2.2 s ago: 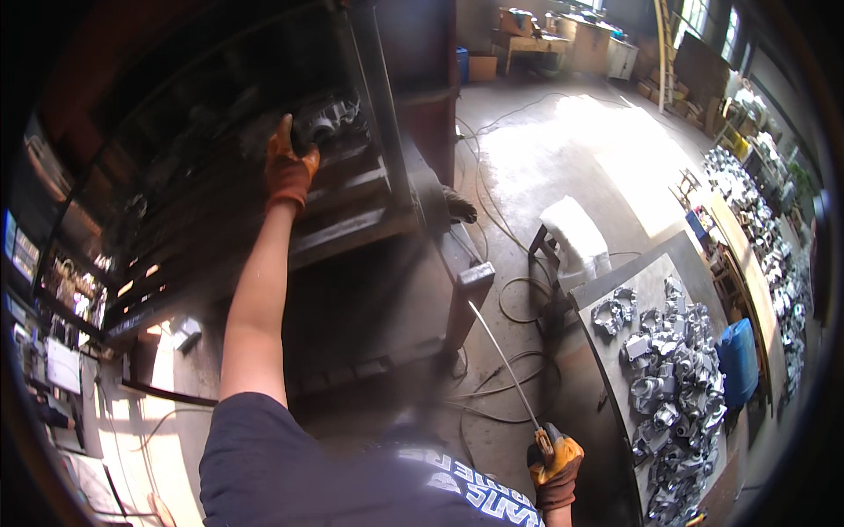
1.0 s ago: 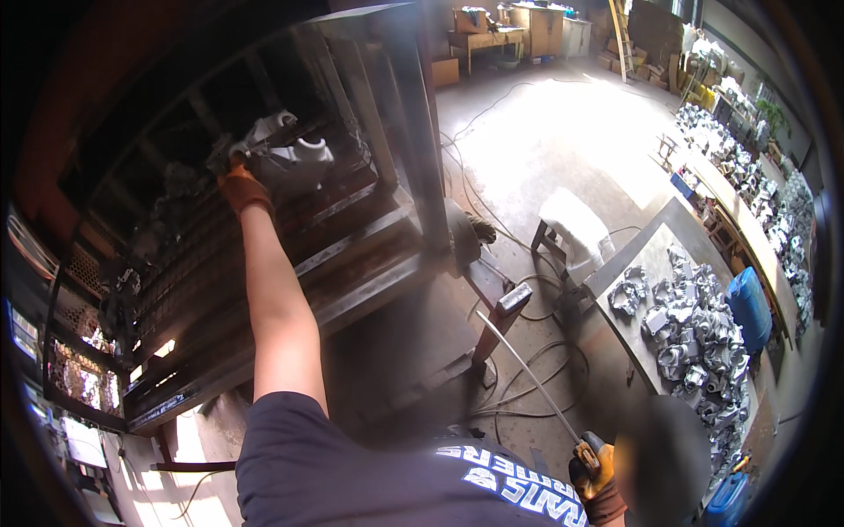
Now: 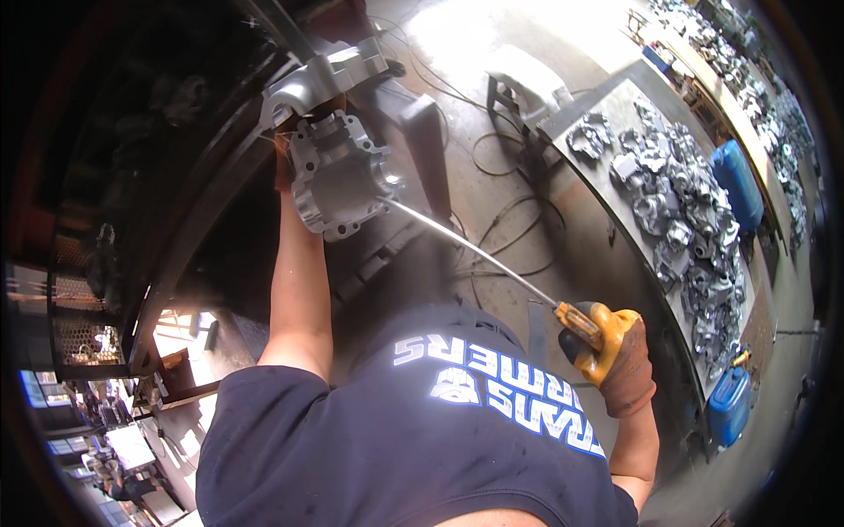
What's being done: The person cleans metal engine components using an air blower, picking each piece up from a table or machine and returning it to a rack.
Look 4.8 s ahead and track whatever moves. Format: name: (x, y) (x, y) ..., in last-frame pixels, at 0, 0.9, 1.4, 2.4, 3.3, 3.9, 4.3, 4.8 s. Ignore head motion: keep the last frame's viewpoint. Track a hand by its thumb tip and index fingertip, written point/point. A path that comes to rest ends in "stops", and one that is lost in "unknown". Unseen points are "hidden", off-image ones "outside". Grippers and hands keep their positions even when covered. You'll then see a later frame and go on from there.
air blow gun with long nozzle: (559, 310) (666, 391) (679, 411) (696, 474) (736, 425) (729, 403) (737, 366) (701, 391)
pair of aluminium engine casings: (332, 142) (587, 212) (667, 273) (709, 355) (724, 304) (723, 303) (723, 303) hidden
left hand: (275, 121)/(292, 101) (617, 188)/(629, 194) (696, 267)/(697, 281) (739, 357)/(733, 369) (754, 286)/(753, 284) (728, 326)/(726, 324) (719, 326)/(722, 323) (610, 331)/(602, 325)
right hand: (568, 344)/(585, 326) (654, 405)/(665, 404) (670, 429)/(674, 424) (692, 476)/(692, 477) (734, 438)/(736, 433) (728, 411)/(727, 410) (732, 375)/(734, 379) (699, 401)/(697, 395)

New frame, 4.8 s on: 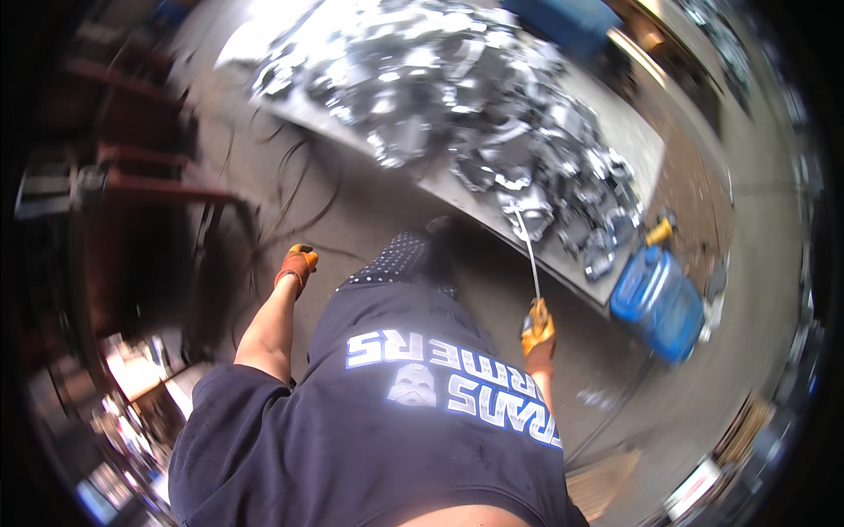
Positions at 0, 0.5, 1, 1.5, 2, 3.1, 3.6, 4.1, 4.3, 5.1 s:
air blow gun with long nozzle: (538, 302) (402, 236) (273, 241) (82, 229) (56, 238) (62, 252) (64, 257) (68, 273) (63, 276) (55, 278)
single aluminium engine casing: hidden hidden hidden hidden (46, 263) (61, 226) (57, 234) (44, 235) (51, 225) (66, 228)
left hand: (312, 255)/(311, 250) (294, 330)/(292, 329) (265, 366)/(266, 363) (195, 377)/(193, 376) (102, 353)/(97, 351) (63, 228)/(57, 221) (59, 235)/(54, 228) (49, 234)/(43, 230) (48, 228)/(48, 213) (68, 226)/(64, 219)
right hand: (533, 319)/(534, 307) (465, 284)/(464, 263) (292, 260)/(277, 240) (94, 234)/(82, 227) (61, 240)/(60, 232) (67, 267)/(64, 257) (68, 270)/(67, 261) (73, 291)/(69, 279) (69, 292)/(66, 283) (63, 288)/(59, 283)

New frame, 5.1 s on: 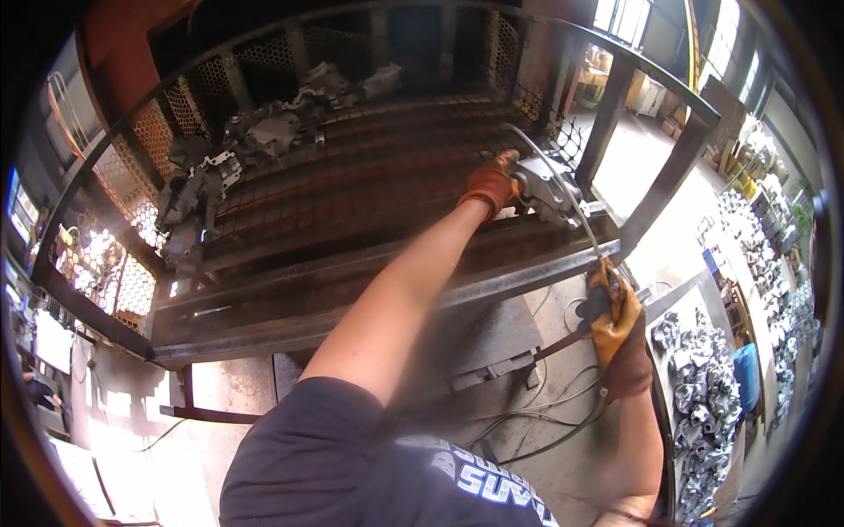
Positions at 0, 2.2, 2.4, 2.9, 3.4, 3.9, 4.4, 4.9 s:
air blow gun with long nozzle: (603, 262) (493, 267) (527, 290) (538, 312) (342, 190) (325, 215) (310, 247) (264, 285)
pair of aluminium engine casings: hidden (312, 89) (335, 89) (301, 153) (259, 213) stops
left hand: (521, 181)/(514, 156) (310, 10)/(310, 4) (286, 23)/(282, 22) (280, 161)/(269, 161) (252, 264)/(234, 257) (220, 316)/(208, 307) (213, 310)/(210, 310) (219, 304)/(214, 294)
right hand: (597, 307)/(595, 282) (495, 321)/(510, 286) (523, 342)/(533, 308) (542, 370)/(553, 330) (365, 243)/(378, 217) (339, 253)/(347, 224) (318, 281)/(322, 245) (285, 340)/(303, 312)

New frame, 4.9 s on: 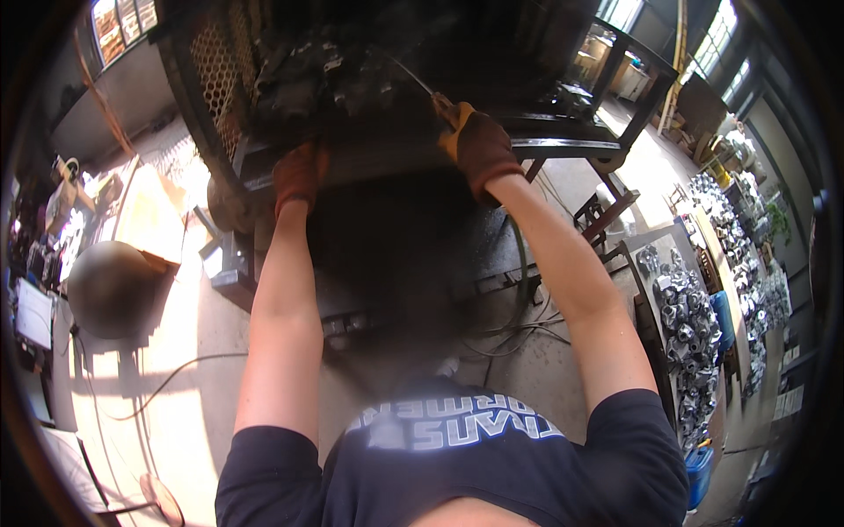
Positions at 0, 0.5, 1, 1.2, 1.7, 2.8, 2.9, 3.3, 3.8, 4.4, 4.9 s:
air blow gun with long nozzle: (437, 99) (463, 13) (444, 61) (449, 57) (412, 49) (437, 51) (452, 47) (474, 63) (462, 92) (482, 101) (486, 78)
left hand: (327, 149)/(314, 146) (315, 150)/(302, 150) (311, 153)/(299, 150) (311, 149)/(298, 148) (306, 151)/(294, 152) (306, 154)/(291, 153) (305, 155)/(290, 155) (300, 154)/(285, 156) (300, 153)/(284, 154) (299, 138)/(283, 138) (366, 74)/(344, 68)
right hand: (448, 140)/(460, 125) (460, 36)/(475, 28) (442, 65)/(448, 46) (447, 66)/(448, 48) (414, 58)/(416, 47) (440, 58)/(439, 47) (452, 65)/(451, 52) (477, 94)/(477, 78) (480, 107)/(478, 91) (499, 131)/(499, 115) (504, 107)/(500, 84)

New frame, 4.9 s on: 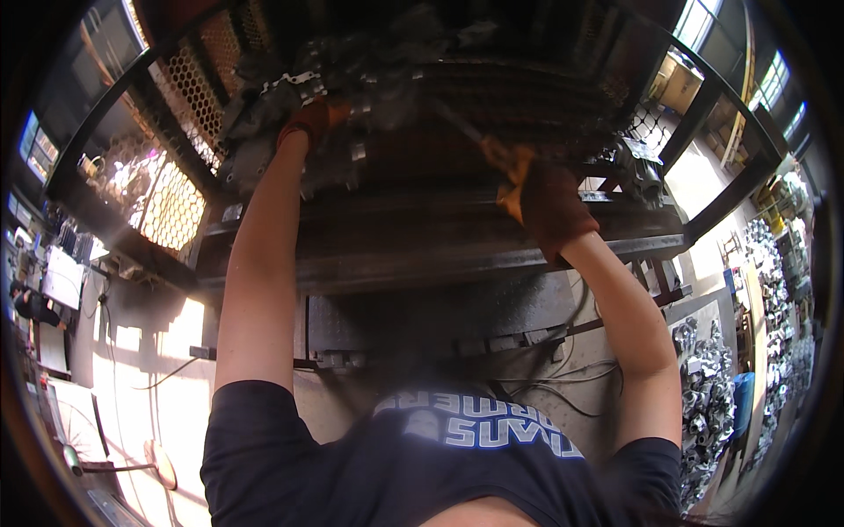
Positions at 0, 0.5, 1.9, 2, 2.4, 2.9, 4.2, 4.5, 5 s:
air blow gun with long nozzle: (487, 144) (488, 153) (607, 231) (601, 230) (600, 232) (619, 132) (475, 113) (487, 106) (535, 164)
pair of aluminium engine casings: (359, 126) (361, 136) (367, 102) (364, 102) (356, 109) (411, 60) (394, 90) (399, 95) (398, 104)
left hand: (346, 115)/(325, 104) (342, 137)/(343, 127) (350, 75)/(335, 64) (348, 78)/(332, 69) (332, 95)/(321, 78) (383, 33)/(362, 38) (381, 125)/(387, 104) (380, 133)/(381, 102) (381, 112)/(378, 99)
right hand: (510, 193)/(509, 153) (512, 190)/(520, 158) (613, 273)/(619, 237) (608, 272)/(612, 239) (607, 277)/(614, 241) (616, 190)/(623, 154) (494, 148)/(504, 124) (504, 137)/(519, 121) (553, 208)/(561, 180)

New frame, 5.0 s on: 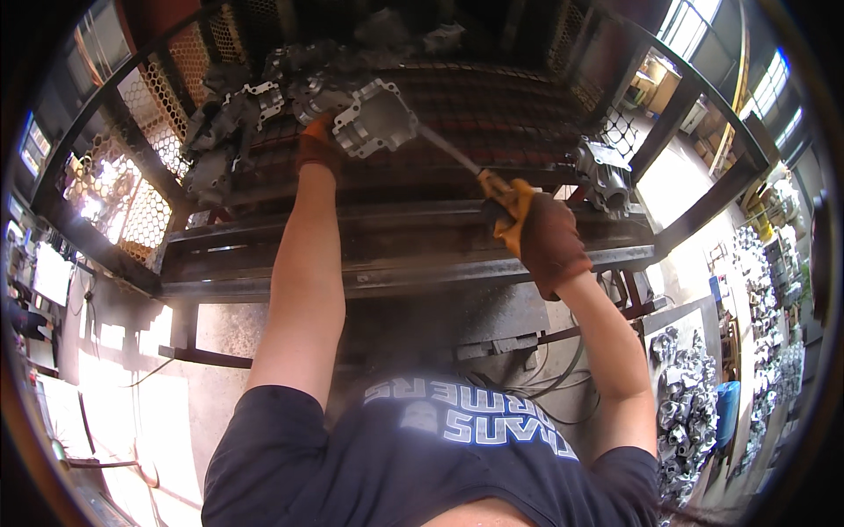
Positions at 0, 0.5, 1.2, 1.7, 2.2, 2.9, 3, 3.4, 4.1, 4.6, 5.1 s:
air blow gun with long nozzle: (483, 175) (487, 169) (584, 200) (651, 266) (634, 227) (649, 242) (642, 221) (643, 204) (594, 181) (535, 142) (523, 179)
pair of aluminium engine casings: (356, 112) (361, 114) (458, 79) (542, 107) (518, 107) (559, 119) (553, 122) (554, 109) (533, 118) stops
grey aluminium engine casing: hidden hidden hidden (352, 82) (352, 82) (352, 82) (352, 82) (352, 82) (348, 84) (371, 75) (387, 124)
left hand: (342, 120)/(341, 107) (330, 107)/(341, 106) (424, 81)/(444, 75) (516, 102)/(501, 77) (492, 124)/(495, 105) (535, 123)/(543, 108) (532, 121)/(534, 109) (546, 120)/(544, 104) (349, 115)/(342, 99) (353, 109)/(348, 99) (376, 161)/(370, 131)
right hand: (499, 221)/(511, 192) (491, 218)/(506, 194) (578, 244)/(597, 225) (636, 295)/(648, 287) (625, 266)/(635, 259) (634, 266)/(640, 261) (629, 247)/(636, 246) (640, 237)/(643, 224) (594, 229)/(592, 200) (535, 178)/(539, 156) (537, 210)/(544, 187)

